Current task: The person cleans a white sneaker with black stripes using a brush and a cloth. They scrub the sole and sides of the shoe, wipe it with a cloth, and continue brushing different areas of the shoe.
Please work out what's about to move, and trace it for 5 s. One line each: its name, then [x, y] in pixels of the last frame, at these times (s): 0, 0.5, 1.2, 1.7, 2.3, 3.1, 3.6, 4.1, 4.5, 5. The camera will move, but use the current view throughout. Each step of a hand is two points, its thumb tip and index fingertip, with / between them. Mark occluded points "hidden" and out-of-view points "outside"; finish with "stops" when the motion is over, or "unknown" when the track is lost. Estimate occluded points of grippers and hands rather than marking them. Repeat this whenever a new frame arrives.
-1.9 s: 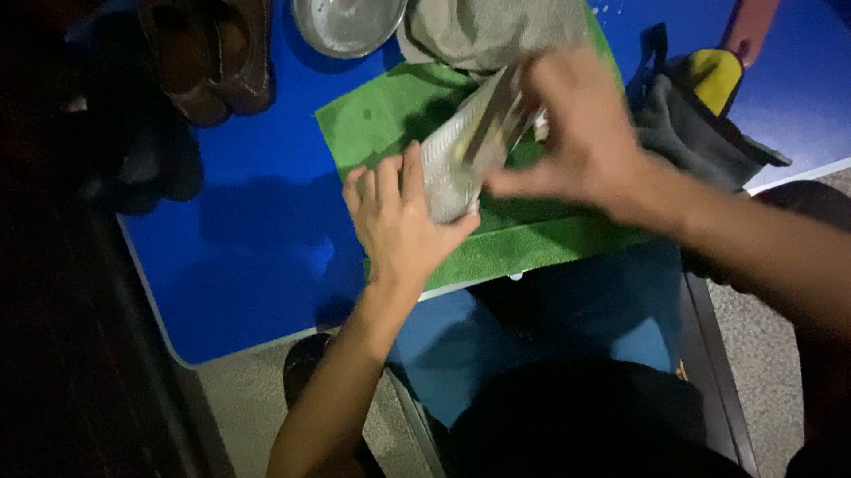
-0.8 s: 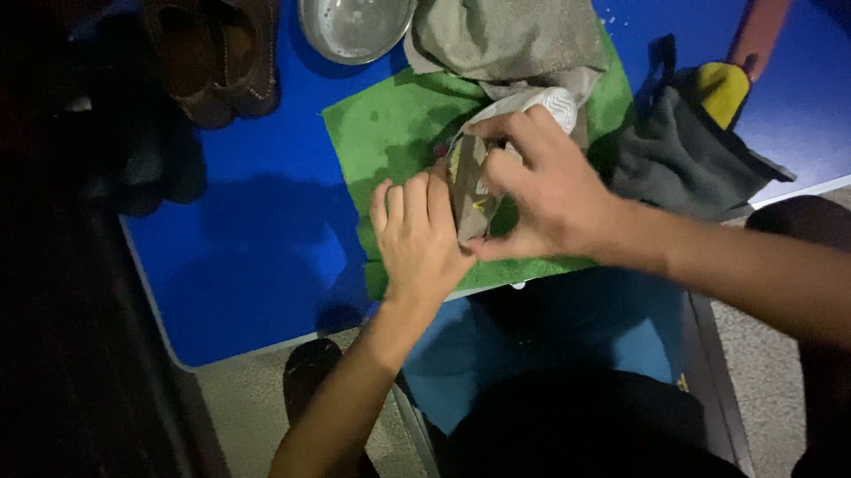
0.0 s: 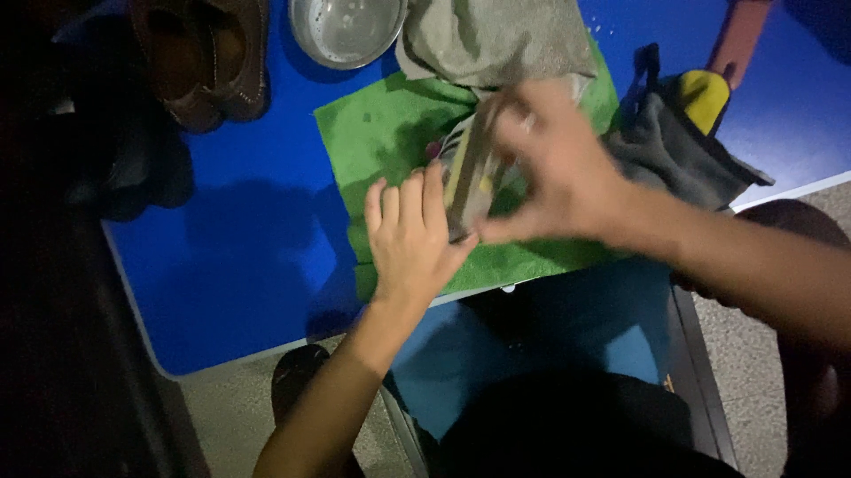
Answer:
white sneaker with black stripes: [485, 143] [482, 156] [483, 155] [482, 151] [470, 149] [462, 154] [451, 137] [447, 133] [485, 155] [362, 91]
wooden brush with yellow bristles: [472, 173] [527, 102] [506, 132] [531, 103] [557, 74] [526, 98] [532, 55] [499, 57] [513, 31] [456, 168]
left hand: [475, 230]/[435, 164] [465, 227]/[425, 151] [472, 231]/[425, 163] [465, 225]/[418, 166] [458, 222]/[409, 164] [451, 223]/[402, 176] [451, 212]/[395, 165] [433, 189]/[414, 170] [464, 208]/[448, 192] [361, 158]/[351, 139]
right hand: [468, 229]/[500, 154] [503, 164]/[561, 87] [487, 191]/[541, 124] unknown

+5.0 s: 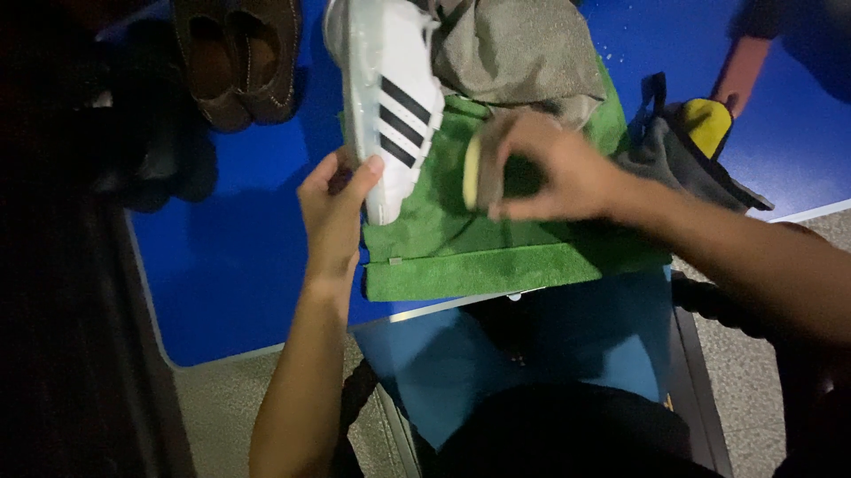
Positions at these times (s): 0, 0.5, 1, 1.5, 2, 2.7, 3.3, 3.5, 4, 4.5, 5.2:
white sneaker with black stripes: [390, 100] [441, 159] [437, 161] [466, 157] [445, 180] [477, 176] [498, 158] [505, 155] [524, 218] [522, 215] [438, 154]
wooden brush with yellow bristles: [483, 170] [488, 198] stops
light grey cloth: [519, 53] [519, 53] [525, 72] [584, 82] [529, 131] [557, 86] [598, 58] [600, 47] [541, 107] [535, 107] [582, 94]
left hand: [384, 162]/[374, 144] [432, 209]/[392, 173] [430, 201]/[384, 169] [450, 208]/[413, 173] [455, 218]/[420, 180] [464, 215]/[437, 191] [463, 219]/[433, 173] [466, 231]/[435, 169] [484, 266]/[463, 193] [476, 266]/[459, 189] [418, 214]/[378, 157]
right hand: [503, 207]/[507, 159] [568, 85]/[606, 32] [590, 61]/[584, 45] [555, 140]/[548, 93] [495, 221]/[459, 201] [523, 154]/[513, 112] [696, 32]/[682, 35] [669, 48]/[641, 68] [542, 173]/[581, 198] [553, 161]/[601, 182] [666, 22]/[639, 11]

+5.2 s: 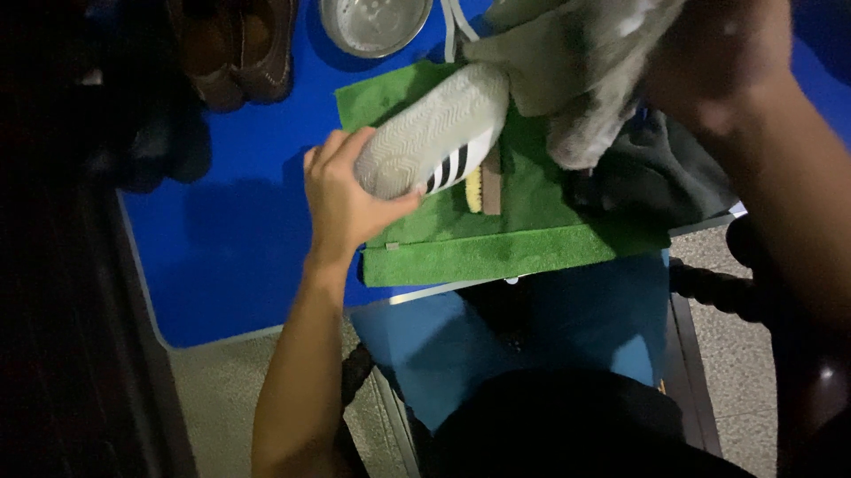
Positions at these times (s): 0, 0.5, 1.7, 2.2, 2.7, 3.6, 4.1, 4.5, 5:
light grey cloth: [585, 66] hidden [478, 238] [323, 211] [353, 214] [286, 226] stops
dark grey and yellow cloth: [658, 173] [658, 173] [658, 173] [658, 173] [665, 145] [677, 100] [693, 52] [762, 47] [648, 70]
left hand: [415, 194]/[375, 133] [446, 187]/[375, 160] [452, 278]/[438, 246] [257, 197]/[248, 191] [310, 168]/[316, 169] [442, 214]/[382, 164] stops

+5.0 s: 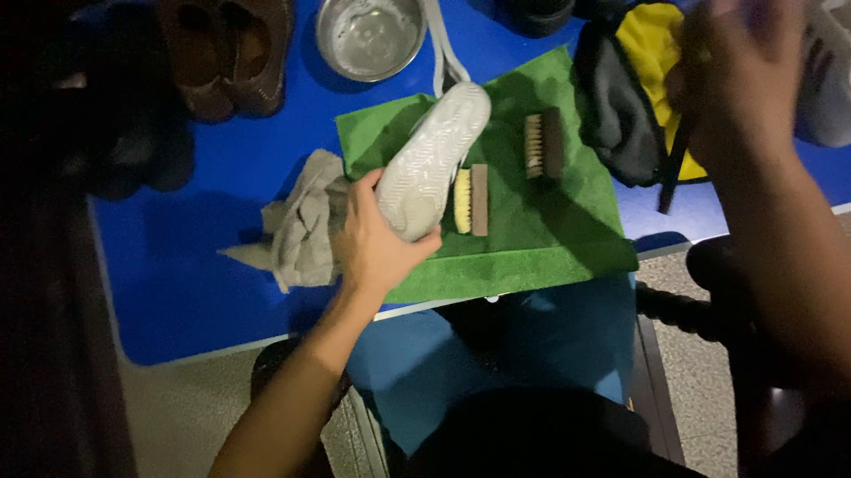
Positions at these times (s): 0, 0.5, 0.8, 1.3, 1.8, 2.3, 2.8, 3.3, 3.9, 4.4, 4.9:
white sneaker with black stripes: [433, 159] [436, 151] [444, 155] [479, 169] [501, 123] [483, 185] [490, 208] [548, 198] [568, 97] [513, 120] [495, 137]
light grey cloth: [303, 223] [303, 223] [303, 223] [303, 223] [321, 190] [354, 176] [344, 190] [402, 257] [377, 211] [388, 236] [407, 258]
thin black detail brush: [678, 153] [594, 101] [594, 98] [583, 135] [614, 105] [613, 182] [609, 115] [657, 81] [596, 168] [625, 123] [619, 147]
left hand: [434, 233]/[380, 175] [431, 232]/[373, 170] [430, 233]/[346, 149] [330, 213]/[326, 146] [281, 178]/[293, 174] [413, 226]/[386, 174] [297, 170]/[337, 155] [379, 214]/[400, 221] [375, 213]/[356, 178] [370, 217]/[373, 190] [442, 229]/[400, 167]
right hand: [699, 16]/[719, 5] [582, 106]/[581, 100] [555, 124]/[572, 92] [546, 162]/[577, 121] [565, 109]/[574, 79] [518, 231]/[595, 176] [559, 180]/[564, 134] [596, 153]/[617, 104] [667, 36]/[619, 23] [598, 94]/[585, 72] [583, 112]/[597, 116]

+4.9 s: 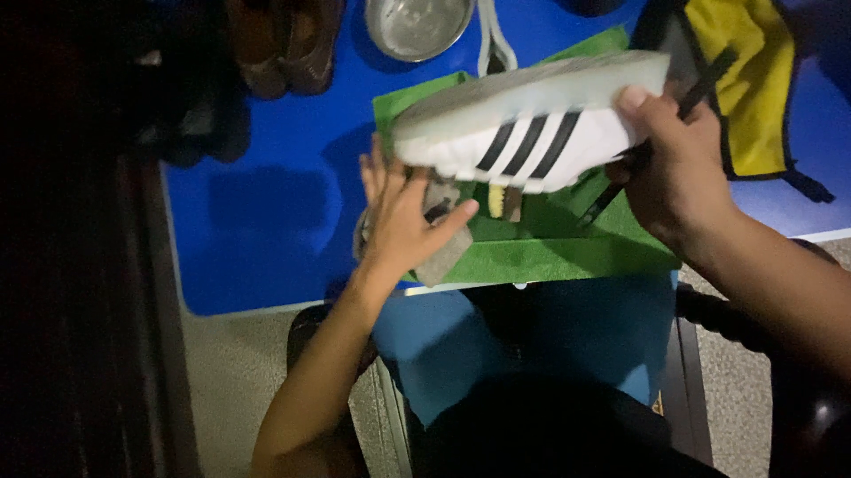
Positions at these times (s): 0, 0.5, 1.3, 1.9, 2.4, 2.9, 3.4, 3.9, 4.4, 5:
white sneaker with black stripes: [532, 126] [483, 142] [522, 162] [478, 181] [470, 180] [428, 160] [454, 173] [457, 185] [468, 187] [469, 193]
wooden brush with yellow bristles: [505, 199] [505, 199] [505, 199] [505, 199] [505, 199] [505, 199] [557, 136] [545, 126] stops
light grey cloth: [432, 239] [357, 190] stops
thin black detail brush: [658, 139] [614, 182] [646, 106] [587, 135] [571, 171] [554, 133] [599, 124] [523, 190] [527, 200] [537, 171]
left hand: [470, 215]/[434, 152] [377, 157]/[425, 112] [341, 186]/[426, 131] [475, 233]/[434, 182] [468, 222]/[424, 183] [437, 205]/[388, 178] [458, 214]/[412, 199] [458, 225]/[415, 196] [463, 228]/[423, 187] [466, 231]/[428, 189]
right hand: [621, 101]/[637, 106] [542, 197]/[610, 173] [597, 125]/[638, 105] [579, 153]/[602, 132] [530, 178]/[518, 166] [513, 194]/[549, 147] [566, 175]/[591, 119] [541, 188]/[530, 181] [499, 191]/[509, 198] [501, 188]/[514, 192]

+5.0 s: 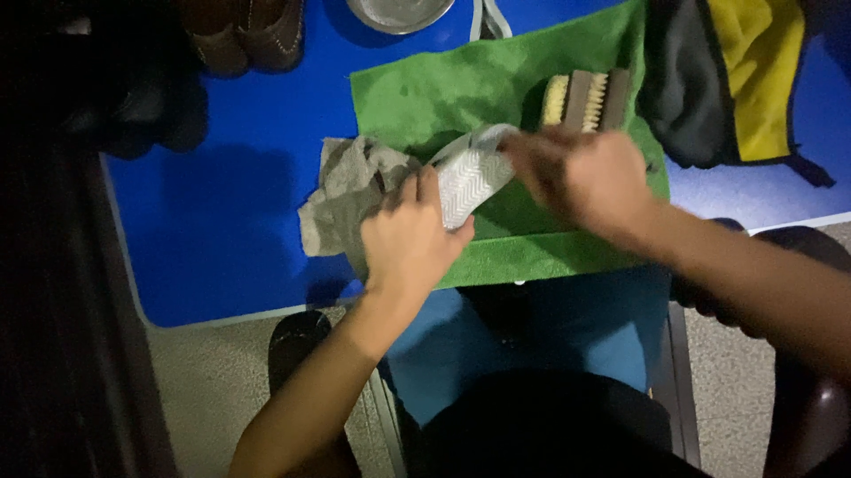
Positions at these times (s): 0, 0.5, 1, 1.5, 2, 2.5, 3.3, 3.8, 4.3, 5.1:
white sneaker with black stripes: [471, 177] [473, 174] [472, 167] [473, 173] [475, 169] [477, 167] [471, 164] [457, 172] [483, 152] [493, 143]
thin black detail brush: [552, 153] [542, 163] [546, 168] [548, 167] [545, 181] [548, 170] [573, 131] [587, 120] [571, 131] [567, 138]
left hand: [467, 219]/[425, 173] [466, 232]/[430, 169] [442, 233]/[421, 155] [443, 228]/[429, 149] [445, 220]/[433, 146] [438, 223]/[441, 148] [459, 224]/[413, 155] [455, 247]/[393, 202] [468, 225]/[424, 149] [473, 218]/[433, 148]
right hand: [510, 172]/[525, 176] [507, 176]/[498, 164] [510, 168]/[507, 166] [526, 173]/[520, 165] [515, 186]/[510, 180] [502, 179]/[500, 176] [535, 146]/[532, 129] [541, 140]/[544, 124] [532, 145]/[541, 142] [523, 146]/[551, 158]

